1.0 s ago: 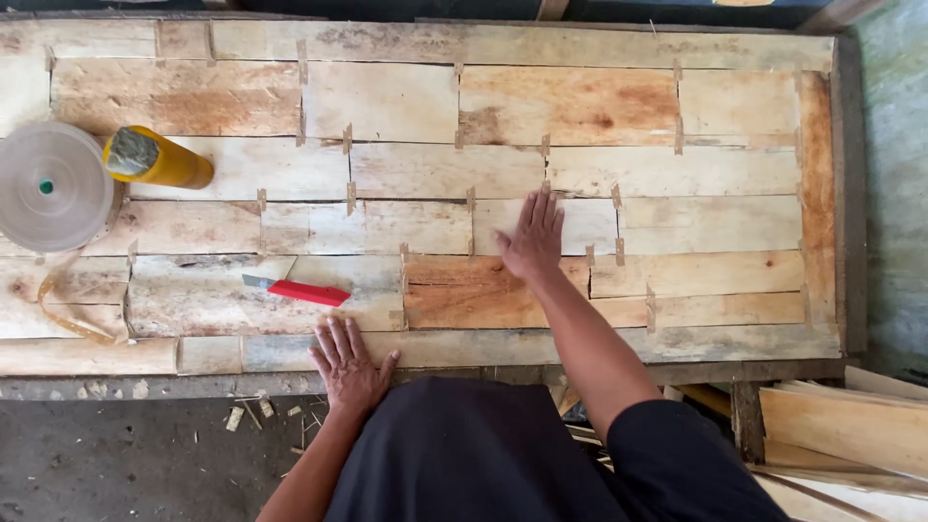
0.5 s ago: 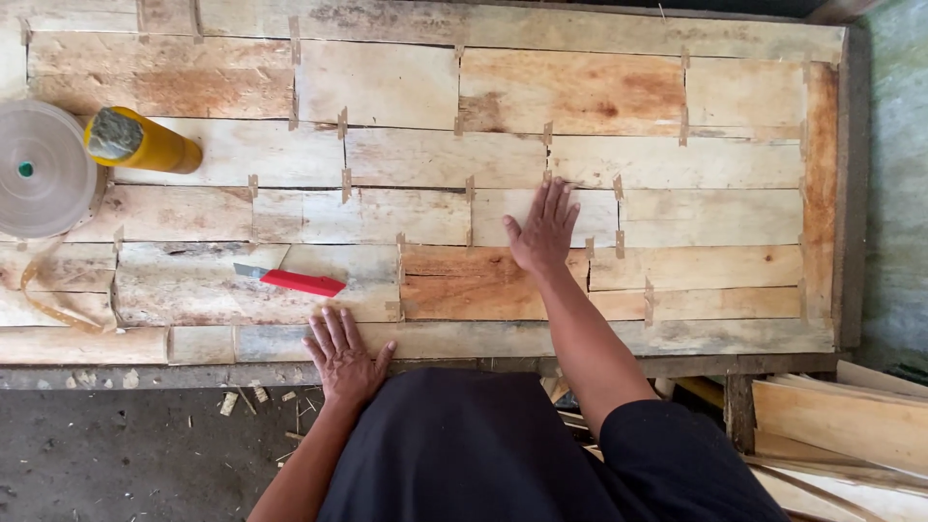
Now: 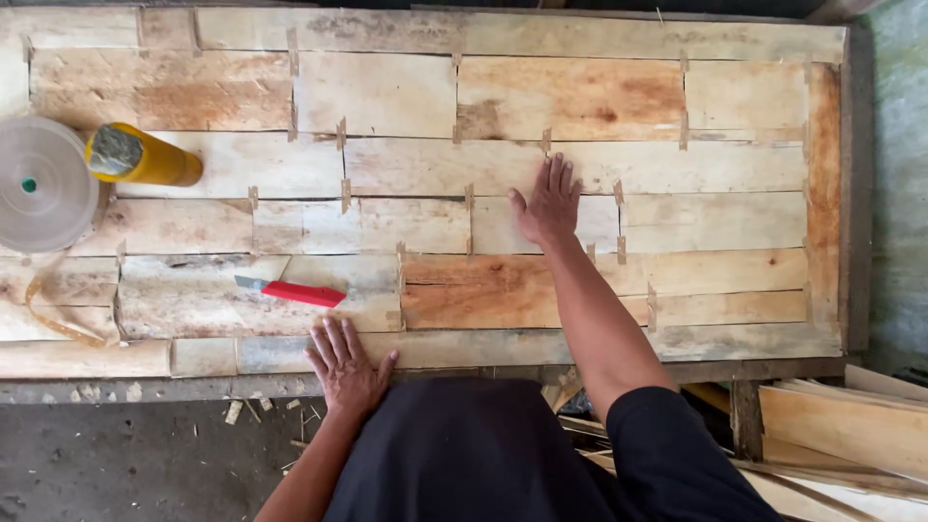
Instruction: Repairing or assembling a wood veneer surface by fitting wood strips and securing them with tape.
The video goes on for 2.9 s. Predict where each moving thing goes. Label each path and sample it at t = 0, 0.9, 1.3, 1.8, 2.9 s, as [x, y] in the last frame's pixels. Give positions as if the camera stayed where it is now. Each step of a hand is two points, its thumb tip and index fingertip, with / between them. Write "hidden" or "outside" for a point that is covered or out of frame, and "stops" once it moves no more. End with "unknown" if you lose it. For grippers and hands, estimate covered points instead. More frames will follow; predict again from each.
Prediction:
right hand: [509, 190]/[550, 157] [490, 144]/[542, 115] [430, 153]/[461, 105] [434, 171]/[453, 118] [467, 285]/[494, 234]

